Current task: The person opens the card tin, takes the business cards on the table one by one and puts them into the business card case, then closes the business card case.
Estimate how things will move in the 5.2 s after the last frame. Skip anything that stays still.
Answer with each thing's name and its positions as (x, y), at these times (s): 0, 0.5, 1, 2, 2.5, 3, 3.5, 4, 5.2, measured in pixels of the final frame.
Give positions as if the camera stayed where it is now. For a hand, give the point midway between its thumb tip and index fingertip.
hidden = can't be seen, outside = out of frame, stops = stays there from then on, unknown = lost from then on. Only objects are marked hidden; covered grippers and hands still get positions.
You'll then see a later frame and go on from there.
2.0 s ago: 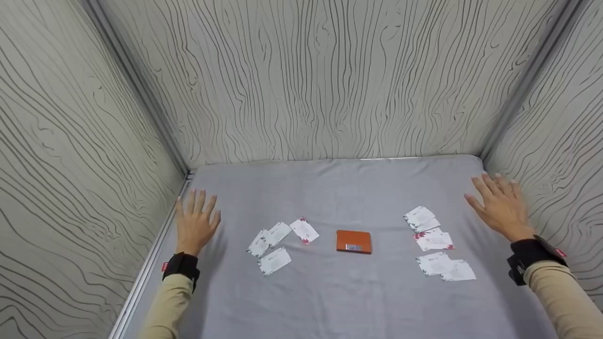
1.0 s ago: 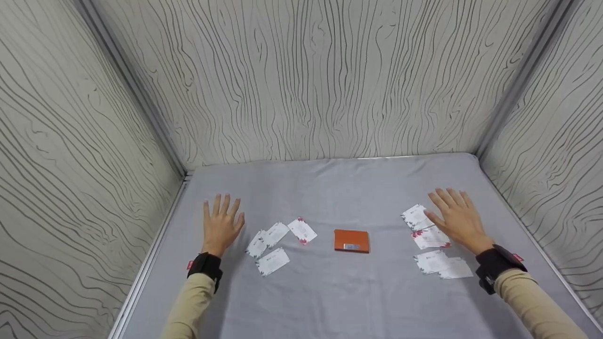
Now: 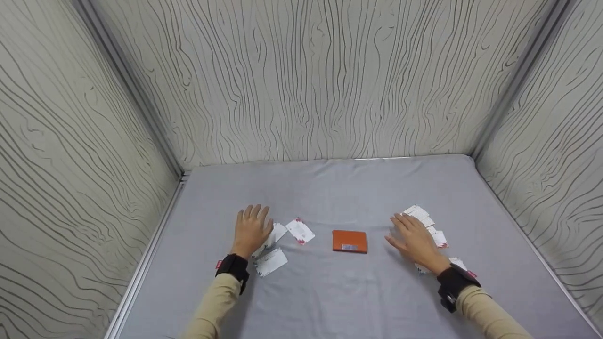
left hand: (277, 222) (296, 227) (316, 232) (344, 249) (344, 249) (344, 251) (344, 251) (342, 250) (342, 242)
right hand: (397, 236) (385, 248) (376, 253) stops

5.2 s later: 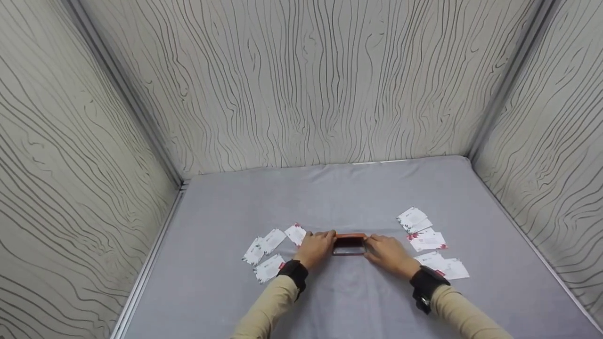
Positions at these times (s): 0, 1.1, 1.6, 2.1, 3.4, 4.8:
right hand: (373, 257) (373, 257) (373, 256) (372, 256) (403, 257) (429, 268)

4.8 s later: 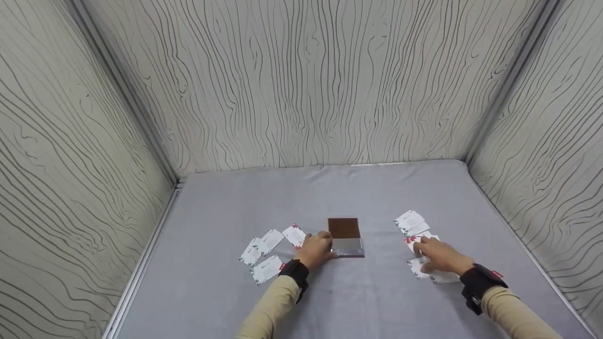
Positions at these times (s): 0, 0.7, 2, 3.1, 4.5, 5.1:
white floral business card: (419, 268) (420, 269) (416, 258) (373, 241) (347, 243) (345, 243)
right hand: (427, 271) (427, 272) (421, 259) (380, 241) (353, 244) (353, 243)

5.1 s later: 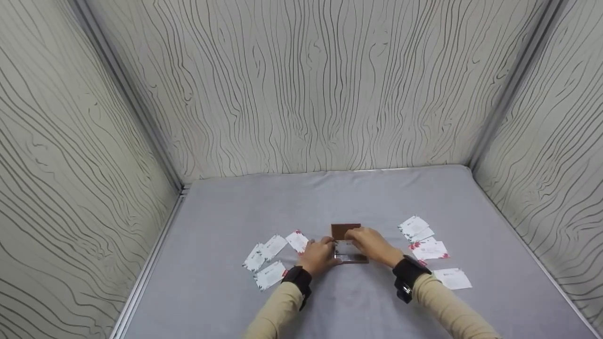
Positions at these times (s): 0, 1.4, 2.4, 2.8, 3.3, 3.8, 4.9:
right hand: (356, 249) (354, 261) (353, 261) (354, 262) (360, 263) (369, 260) (402, 261)

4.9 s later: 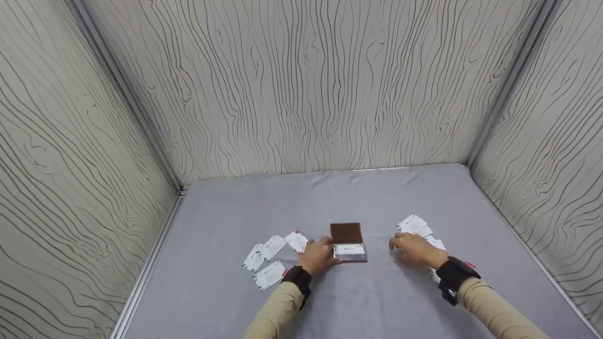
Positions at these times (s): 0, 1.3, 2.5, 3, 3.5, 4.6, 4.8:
white floral business card: (436, 277) (436, 277) (450, 281) (441, 274) (425, 263) (389, 250) (383, 249)
right hand: (401, 260) (432, 276) (440, 282) (431, 274) (416, 259) (383, 249) (379, 248)

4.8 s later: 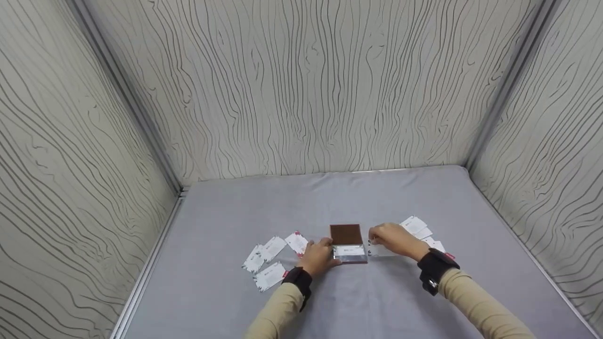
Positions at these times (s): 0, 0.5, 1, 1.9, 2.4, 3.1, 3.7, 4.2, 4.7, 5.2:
white floral business card: (383, 249) (372, 243) (366, 242) (348, 240) (347, 248) (345, 249) (343, 251) stops
right hand: (378, 249) (366, 244) (363, 240) (352, 242) (350, 247) (350, 250) (348, 259) (350, 265) stops

